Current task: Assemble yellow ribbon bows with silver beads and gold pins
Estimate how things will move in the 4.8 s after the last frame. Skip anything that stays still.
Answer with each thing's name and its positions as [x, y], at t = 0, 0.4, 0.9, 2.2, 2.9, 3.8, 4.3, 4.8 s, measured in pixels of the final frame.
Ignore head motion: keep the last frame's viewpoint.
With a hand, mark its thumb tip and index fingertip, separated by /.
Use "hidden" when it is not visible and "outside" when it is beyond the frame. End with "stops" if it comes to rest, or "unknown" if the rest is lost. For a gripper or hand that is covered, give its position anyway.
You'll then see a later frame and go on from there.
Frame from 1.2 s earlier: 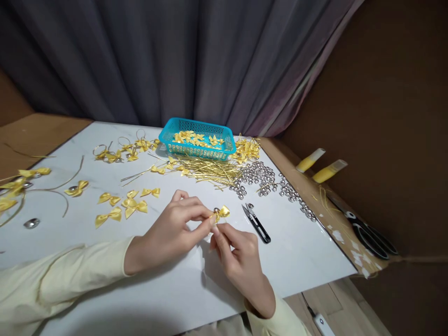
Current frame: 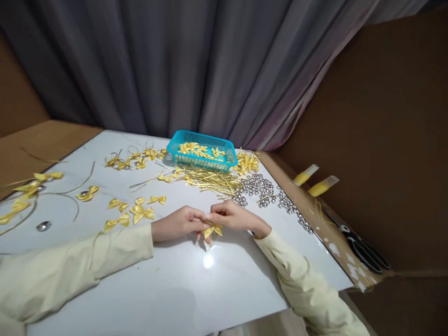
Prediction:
yellow ribbon bow with silver bead: [213, 230] [209, 230] [210, 223] [212, 214] [212, 222] stops
thin gold wire pin: hidden hidden hidden [228, 190] [236, 185] [223, 198] [215, 221] [214, 222]
left hand: [213, 229]/[212, 235] [210, 226]/[206, 234] [209, 220]/[207, 231] [211, 211]/[211, 218] [212, 219]/[206, 227] [214, 222]/[212, 229] [213, 224]/[212, 231] [211, 225]/[212, 229]
right hand: [203, 217]/[219, 223] [202, 215]/[216, 221] [209, 205]/[217, 220] [228, 190]/[240, 204] [238, 182]/[250, 195] [230, 192]/[225, 202] [217, 225]/[215, 232] [218, 223]/[214, 228]

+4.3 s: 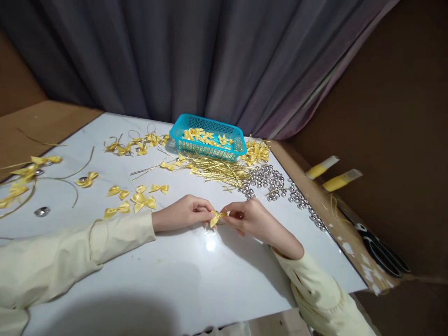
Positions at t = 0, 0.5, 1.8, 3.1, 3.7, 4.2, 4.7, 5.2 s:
yellow ribbon bow with silver bead: [218, 217] [216, 218] [221, 219] [221, 223] [218, 223] [217, 227] stops
thin gold wire pin: [221, 214] [220, 215] [224, 224] [223, 230] [220, 234] [217, 233] [224, 229] [221, 239]
left hand: [219, 217]/[217, 224] [216, 218]/[217, 222] [220, 223]/[222, 231] [219, 226]/[220, 231] [216, 226]/[216, 233] [214, 230]/[216, 238] [217, 233]/[217, 242] [217, 232]/[217, 241]
right hand: [223, 217]/[221, 225] [224, 216]/[219, 221] [217, 232]/[212, 236] [225, 233]/[225, 235] [222, 236]/[229, 237] [222, 238]/[212, 238] [233, 228]/[225, 229] [231, 245]/[223, 253]

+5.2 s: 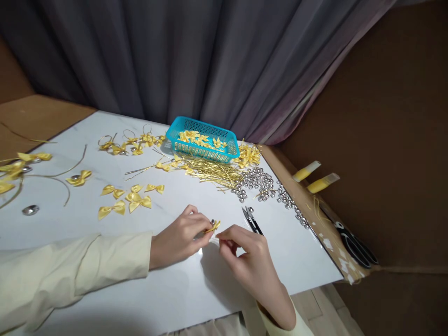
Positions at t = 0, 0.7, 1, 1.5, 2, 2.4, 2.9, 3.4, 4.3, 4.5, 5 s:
yellow ribbon bow with silver bead: [213, 227] [213, 226] [212, 222] [212, 222] [214, 223] [220, 223] [219, 224] [220, 223] stops
thin gold wire pin: [216, 235] [221, 236] [217, 235] [213, 232] [213, 230] [217, 229] [217, 230] [218, 228] stops
left hand: [213, 229]/[212, 238] [212, 229]/[213, 236] [212, 225]/[212, 231] [216, 223]/[214, 229] [213, 226]/[217, 229] [220, 225]/[220, 244] [218, 220]/[216, 238] [220, 232]/[218, 234] [218, 226]/[218, 232] stops
right hand: [226, 240]/[218, 248] [232, 239]/[225, 247] [227, 241]/[221, 245] [217, 238]/[222, 223] [216, 236]/[209, 245] [212, 232]/[210, 253] [213, 233]/[217, 254] [215, 233]/[215, 248] [222, 232]/[225, 243] [223, 233]/[226, 243] [218, 227]/[213, 236]

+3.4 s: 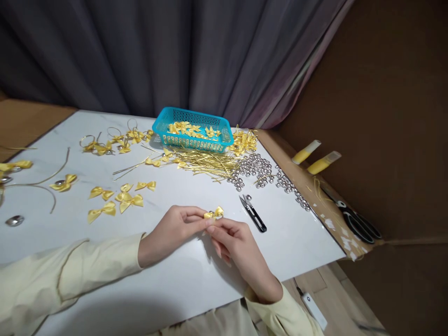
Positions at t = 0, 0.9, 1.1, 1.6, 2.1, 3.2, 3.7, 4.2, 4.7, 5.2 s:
yellow ribbon bow with silver bead: [214, 215] [213, 215] [213, 215] [213, 212] [212, 210] [212, 209] [210, 209] [210, 212] [207, 206] [212, 210]
thin gold wire pin: [212, 219] [212, 219] [212, 219] [211, 216] [210, 214] [218, 222] [229, 228] [216, 218] [218, 219] [207, 221]
left hand: [214, 224]/[213, 226] [211, 218]/[213, 224] [211, 218]/[214, 224] [211, 215]/[213, 222] [210, 212]/[213, 218] [204, 212]/[211, 216] [206, 208]/[209, 215] [207, 212]/[210, 220] [206, 207]/[210, 212] [210, 212]/[207, 232]
right hand: [208, 225]/[210, 240] [215, 224]/[219, 234] [216, 225]/[220, 234] [212, 219]/[208, 229] [214, 215]/[206, 219] [221, 222]/[223, 233] [255, 249]/[240, 247] [218, 222]/[216, 230] [228, 221]/[224, 234] [208, 221]/[208, 238]

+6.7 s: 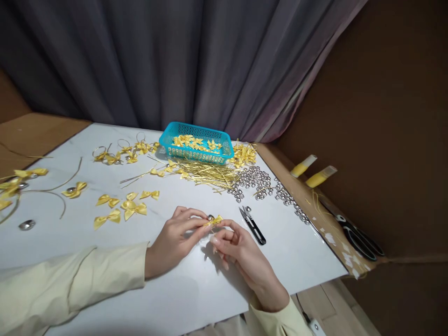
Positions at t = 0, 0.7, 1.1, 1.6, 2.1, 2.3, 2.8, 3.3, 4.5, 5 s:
yellow ribbon bow with silver bead: [214, 221] [214, 228] [212, 232] [215, 235] [209, 218] stops
thin gold wire pin: [212, 231] [219, 227] [219, 228] [220, 229] [220, 230] [224, 238] [223, 219] [216, 225] stops
left hand: [207, 226]/[212, 229] [209, 230]/[213, 238] [210, 234]/[214, 241] [214, 238]/[217, 243] [210, 220]/[211, 226] [210, 220]/[211, 226] [211, 222]/[211, 231] [211, 222]/[218, 226] [213, 222]/[214, 231] [213, 220]/[213, 225]
right hand: [213, 237]/[215, 230] [217, 226]/[218, 228] [216, 231]/[216, 238] [220, 226]/[223, 235] [232, 234]/[233, 229] [240, 255]/[232, 261] [230, 228]/[227, 227] [220, 231]/[212, 234] [217, 225]/[213, 242] [220, 230]/[222, 239]

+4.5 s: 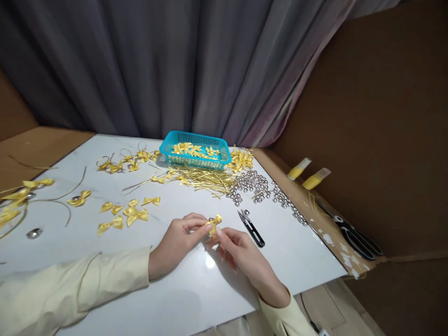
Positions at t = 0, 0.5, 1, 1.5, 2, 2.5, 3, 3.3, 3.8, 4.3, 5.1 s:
yellow ribbon bow with silver bead: [214, 223] [212, 222] [213, 227] [214, 230] [214, 229] [214, 233] [215, 234] [212, 227] [213, 228] [212, 233] [216, 235]
left hand: [213, 225]/[214, 234] [212, 224]/[213, 228] [208, 229]/[213, 233] [208, 232]/[213, 234] [208, 231]/[212, 236] [212, 236]/[215, 243] [210, 236]/[215, 241] [206, 229]/[211, 233] [207, 230]/[211, 236] [210, 233]/[213, 241] [212, 239]/[214, 248]
right hand: [217, 228]/[213, 245] [219, 232]/[221, 241] [219, 227]/[221, 234] [216, 238]/[215, 249] [219, 233]/[218, 239] [225, 234]/[216, 236] [229, 231]/[226, 240] [227, 240]/[221, 248] [218, 236]/[220, 245] [218, 232]/[213, 233] [224, 231]/[224, 229]

